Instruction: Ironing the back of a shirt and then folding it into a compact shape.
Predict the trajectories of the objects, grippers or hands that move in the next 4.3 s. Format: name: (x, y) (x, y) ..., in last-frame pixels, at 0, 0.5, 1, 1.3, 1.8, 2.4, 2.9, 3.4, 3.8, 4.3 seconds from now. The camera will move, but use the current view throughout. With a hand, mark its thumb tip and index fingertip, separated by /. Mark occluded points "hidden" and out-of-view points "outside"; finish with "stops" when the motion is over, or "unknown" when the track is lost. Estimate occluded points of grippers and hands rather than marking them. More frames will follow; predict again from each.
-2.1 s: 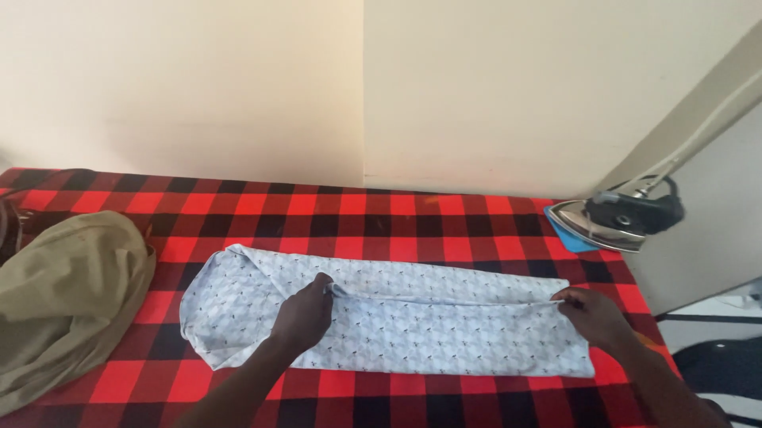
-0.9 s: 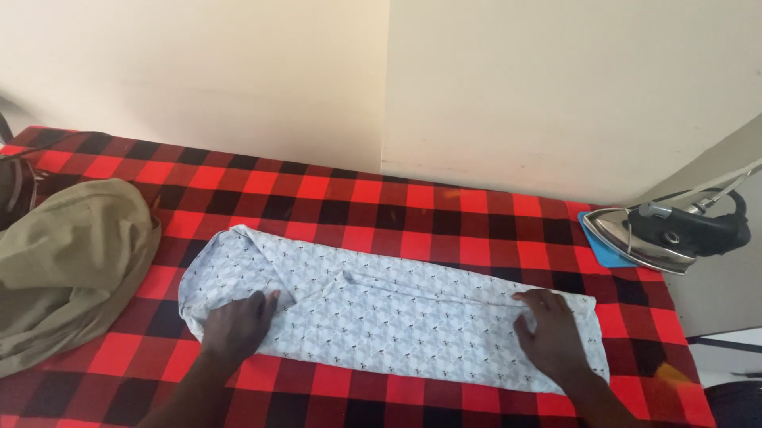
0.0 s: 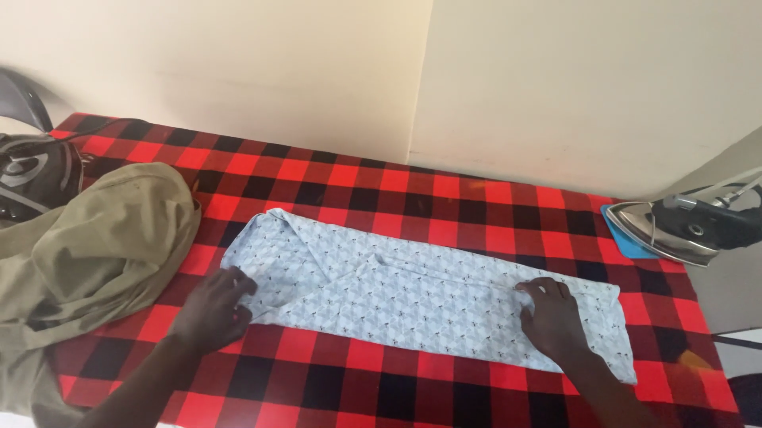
light blue patterned shirt: (419, 296) (417, 297) (395, 295) stops
black and chrome steam iron: (679, 228) (679, 228) (679, 228) (679, 228) (679, 228) (679, 228) (678, 224) (662, 231) (543, 292) (564, 324)
left hand: (240, 308)/(251, 294) (264, 304)/(278, 284) (436, 307)/(429, 270) (436, 310)/(429, 270) (444, 302)/(430, 264) (444, 303)/(430, 264) (464, 293)/(451, 259) (475, 288)/(458, 253) (407, 282)/(383, 260) (391, 292)/(361, 267)
right hand: (526, 311)/(518, 288) (527, 307)/(524, 283) (496, 323)/(509, 289) (566, 328)/(593, 299) (536, 308)/(559, 278) (482, 307)/(504, 273) (657, 242)/(664, 198) (678, 220)/(664, 203) (555, 278)/(529, 255) (585, 320)/(549, 300)

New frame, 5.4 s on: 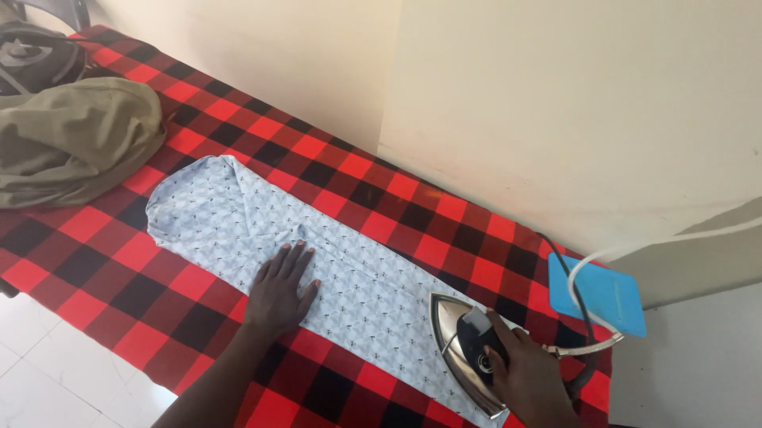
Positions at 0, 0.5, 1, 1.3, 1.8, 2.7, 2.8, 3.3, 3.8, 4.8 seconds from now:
black and chrome steam iron: (476, 351) (408, 295) (337, 237) (337, 242) (258, 265) (181, 240) (177, 236) (280, 215) (235, 188) (297, 190)
left hand: (316, 282)/(310, 250) (288, 265)/(286, 246) (298, 263)/(301, 234) (260, 261)/(254, 229) (190, 251)/(186, 243) (158, 247)/(155, 253) (159, 249)/(155, 252) (257, 239)/(259, 220) (227, 170)/(231, 159) (261, 265)/(279, 255)
right hand: (488, 349)/(491, 310) (424, 290)/(420, 255) (353, 234)/(351, 206) (360, 241)/(357, 209) (287, 263)/(287, 232) (212, 239)/(212, 212) (207, 234)/(205, 206) (310, 214)/(314, 186) (270, 190)/(274, 166) (329, 196)/(329, 166)

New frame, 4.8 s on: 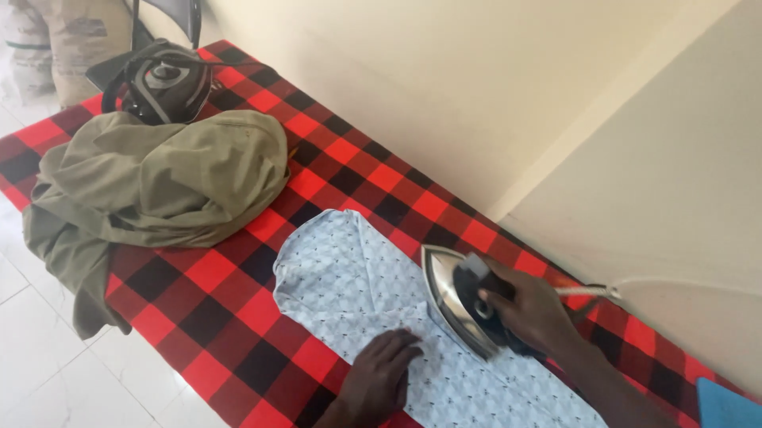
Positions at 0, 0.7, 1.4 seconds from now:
black and chrome steam iron: (470, 300) outside outside
left hand: (403, 363)/(423, 354) (454, 365)/(450, 329) outside/(516, 377)
right hand: (482, 294)/(479, 254) outside/(591, 386) outside

